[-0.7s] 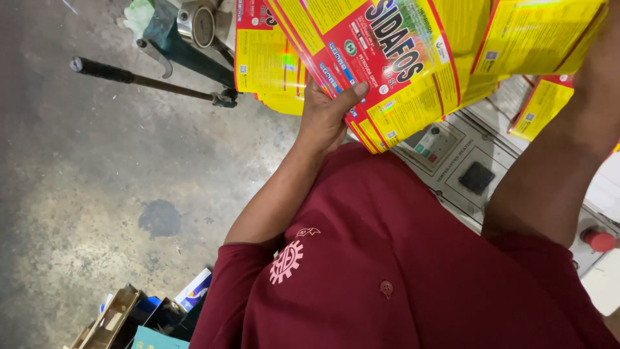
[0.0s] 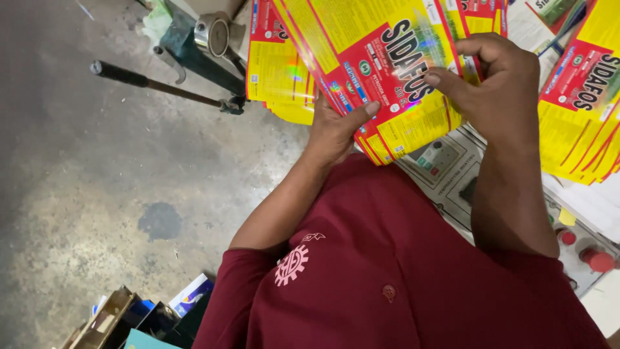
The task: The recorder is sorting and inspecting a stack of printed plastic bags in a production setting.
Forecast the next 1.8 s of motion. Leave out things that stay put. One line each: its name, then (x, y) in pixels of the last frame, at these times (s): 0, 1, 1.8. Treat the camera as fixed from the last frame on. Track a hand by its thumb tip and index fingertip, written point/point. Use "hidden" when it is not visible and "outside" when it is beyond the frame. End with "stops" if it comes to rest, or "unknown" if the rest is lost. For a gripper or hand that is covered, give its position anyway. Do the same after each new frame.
single yellow and red SIDAFOS printed bag: (378, 60) (535, 52) (582, 93)
right hand: (433, 75)/(454, 57) (539, 26)/(548, 19) (438, 76)/(452, 51)

